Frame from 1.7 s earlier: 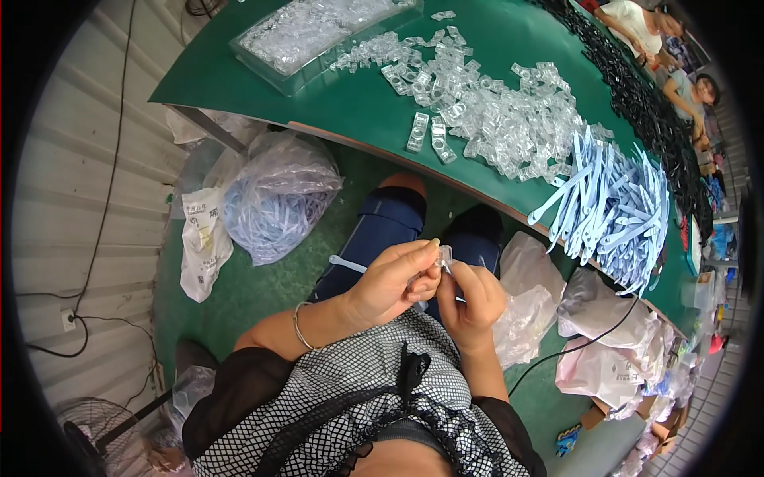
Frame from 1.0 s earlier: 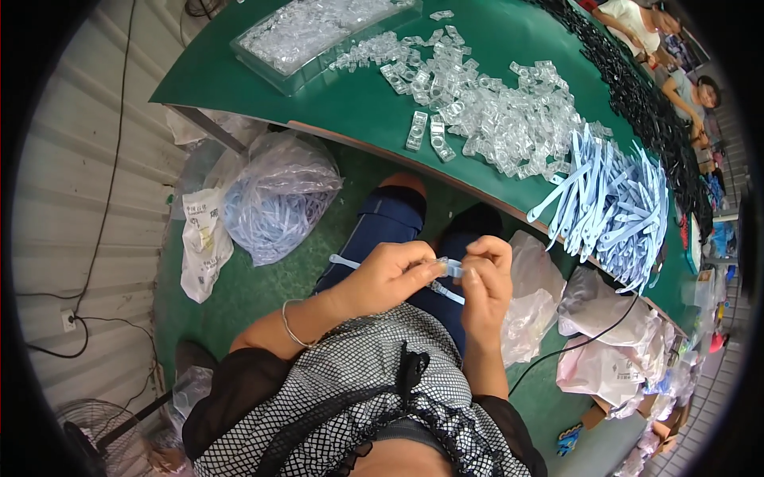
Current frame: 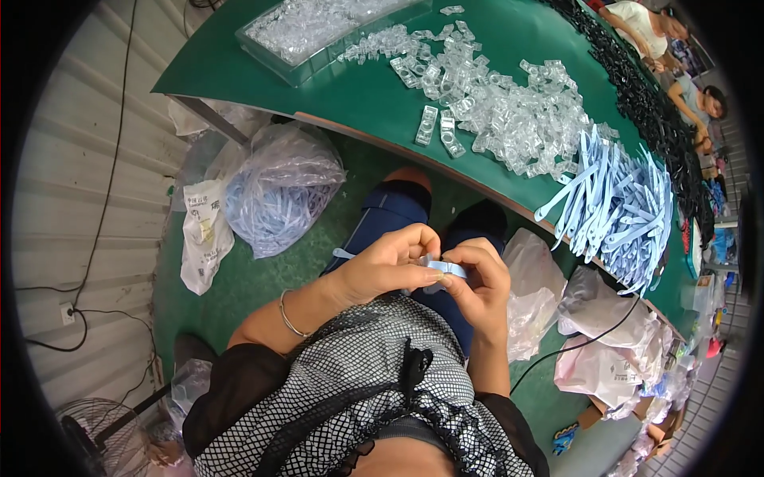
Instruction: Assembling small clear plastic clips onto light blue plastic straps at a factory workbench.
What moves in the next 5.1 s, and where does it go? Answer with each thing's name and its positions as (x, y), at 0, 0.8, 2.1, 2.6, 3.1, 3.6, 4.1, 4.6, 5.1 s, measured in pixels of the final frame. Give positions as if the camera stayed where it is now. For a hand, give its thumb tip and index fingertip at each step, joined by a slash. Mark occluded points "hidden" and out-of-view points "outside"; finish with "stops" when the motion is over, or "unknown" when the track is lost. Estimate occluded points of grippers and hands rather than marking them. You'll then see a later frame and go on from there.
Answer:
light blue strap with clear clip: (442, 267) (442, 254) (428, 277) (451, 279) (454, 283) (450, 288) (440, 280) (422, 262) (422, 262)
left hand: (432, 265)/(433, 263) (431, 247)/(434, 241) (443, 291)/(437, 284) (440, 279)/(438, 291) (441, 283)/(439, 295) (436, 289)/(444, 295) (388, 278)/(396, 258) (369, 240)/(370, 225) (437, 131)/(429, 112)
right hand: (439, 275)/(450, 257) (443, 263)/(452, 241) (448, 273)/(448, 284) (447, 295)/(454, 278) (444, 293)/(449, 274) (453, 298)/(457, 273) (471, 299)/(480, 286) (589, 190)/(594, 195) (602, 172)/(602, 174)

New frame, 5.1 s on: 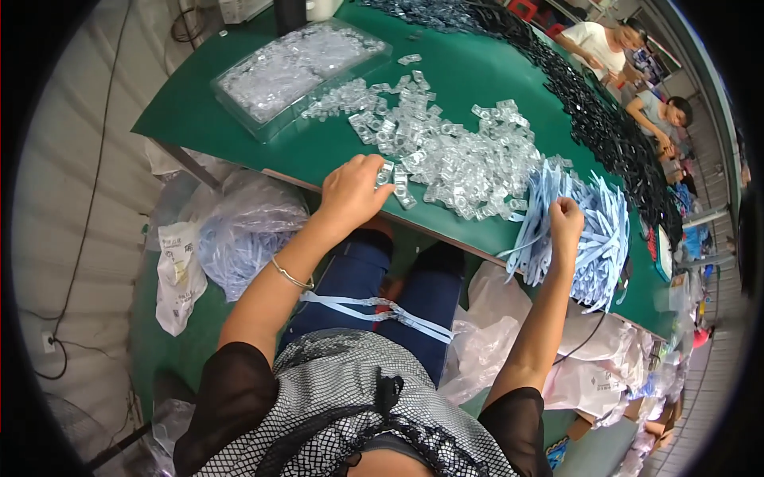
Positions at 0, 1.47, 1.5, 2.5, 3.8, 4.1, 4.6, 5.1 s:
clear plastic clip: (384, 174) (408, 297) (409, 297) (395, 305) (381, 318) (382, 320) (384, 324) (381, 298)
pair of light blue straps: (540, 236) (427, 294) (428, 294) (418, 301) (413, 318) (411, 340) (406, 322) (409, 309)
left hand: (388, 184)/(381, 166) (398, 277)/(408, 300) (401, 281)/(409, 302) (391, 299)/(398, 301) (395, 328)/(389, 318) (387, 342)/(381, 349) (389, 316)/(389, 330) (368, 294)/(379, 296)
right hand: (552, 202)/(553, 203) (424, 303)/(410, 303) (425, 303)/(410, 302) (407, 311)/(404, 293) (400, 318)/(400, 325) (409, 339)/(400, 351) (388, 331)/(395, 310) (395, 319)/(405, 300)

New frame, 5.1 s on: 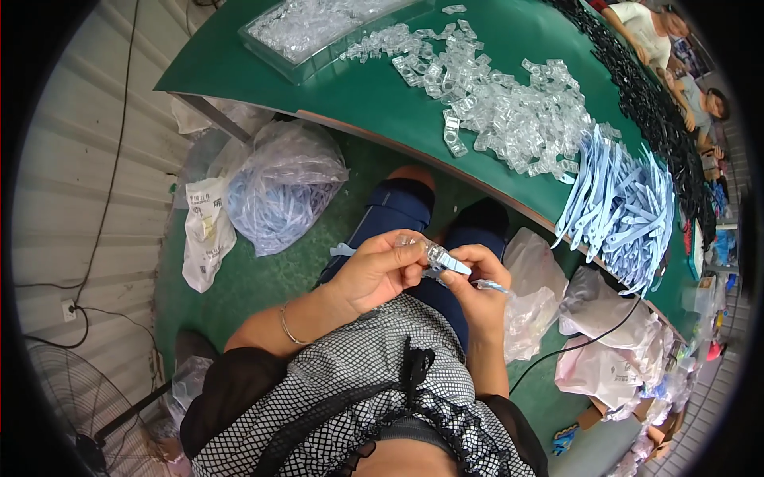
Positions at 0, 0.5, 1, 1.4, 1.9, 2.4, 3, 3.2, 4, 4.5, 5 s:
clear plastic clip: (427, 250) (441, 244) (440, 267) (432, 268) (437, 275) (418, 270) hidden hidden hidden hidden (418, 280)
pair of light blue straps: (456, 265) (461, 256) (445, 269) (440, 276) (439, 277) (442, 275) (435, 280) (434, 281) (444, 282) (433, 285) (428, 281)
left hand: (413, 245)/(425, 248) (428, 240)/(436, 262) (432, 260)/(431, 276) (423, 258)/(424, 277) (431, 270)/(427, 287) (432, 267)/(436, 263) (423, 276)/(413, 279) (424, 278)/(411, 279) (431, 281)/(432, 274) (431, 289)/(423, 280) (443, 298)/(438, 278)
right hand: (440, 275)/(452, 254) (461, 263)/(452, 257) (454, 267)/(443, 274) (450, 272)/(438, 278) (448, 272)/(439, 274) (465, 273)/(448, 277) (428, 288)/(436, 269) (428, 288)/(436, 269) (431, 292)/(443, 272) (431, 295)/(442, 272) (446, 282)/(448, 288)

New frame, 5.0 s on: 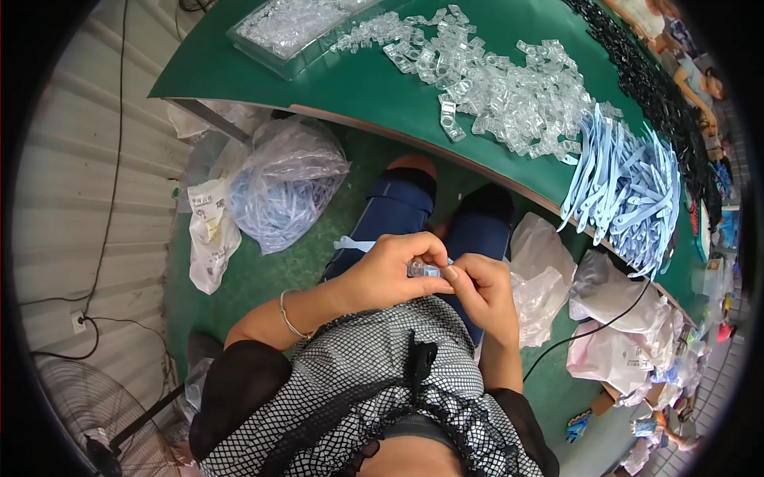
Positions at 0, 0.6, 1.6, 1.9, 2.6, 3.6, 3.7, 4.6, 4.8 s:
clear plastic clip: (421, 270) hidden (436, 261) (428, 254) (428, 254) (428, 254) (428, 254) hidden hidden
pair of light blue straps: (432, 271) (462, 274) (429, 261) stops
clear plastic clip: (451, 128) (451, 128) (451, 128) (451, 128) (454, 129) (443, 118) (460, 131) (505, 257) (497, 238)
pair of light blue straps: hidden hidden hidden hidden (617, 162) (659, 172) (654, 180) (550, 214) (543, 216)
left hand: (446, 288)/(441, 267) (447, 271)/(444, 292) (370, 257)/(376, 244) (359, 243)/(357, 227) (439, 145)/(449, 127) (437, 130)/(434, 121) (460, 141)/(458, 133) (505, 253)/(506, 248) (501, 248)/(503, 248)
right hand: (449, 271)/(451, 277) (457, 275)/(461, 275) (473, 280)/(478, 269) (530, 242)/(531, 235) (610, 170)/(613, 170) (669, 167)/(660, 166) (659, 182)/(650, 178) (550, 232)/(543, 225) (544, 233)/(536, 227)

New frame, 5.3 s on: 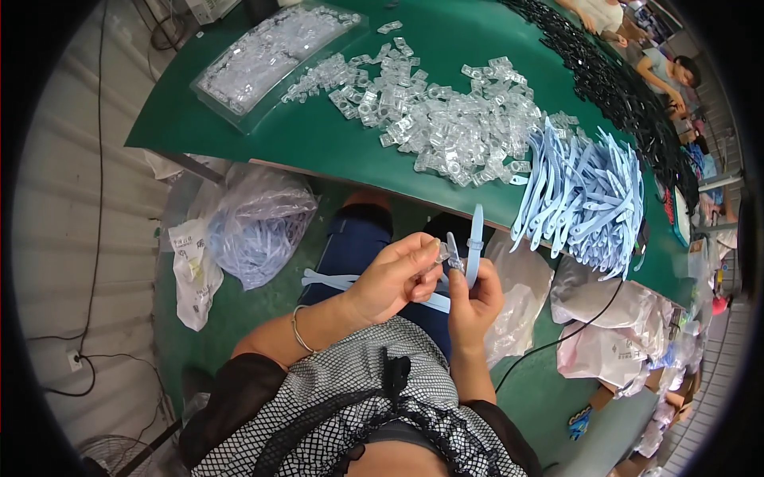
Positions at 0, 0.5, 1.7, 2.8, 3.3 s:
clear plastic clip: (443, 253) (433, 265) (425, 278) (389, 276) (392, 292)
pair of light blue straps: (468, 253) (450, 274) (431, 270) (438, 262) (416, 280)
left hand: (426, 240)/(437, 256) (421, 248)/(430, 267) (414, 272)/(426, 270) (411, 286)/(406, 267) (410, 302)/(406, 307)
right hand: (454, 269)/(459, 267) (445, 285)/(454, 286) (415, 287)/(418, 262) (439, 267)/(430, 271) (420, 291)/(412, 305)

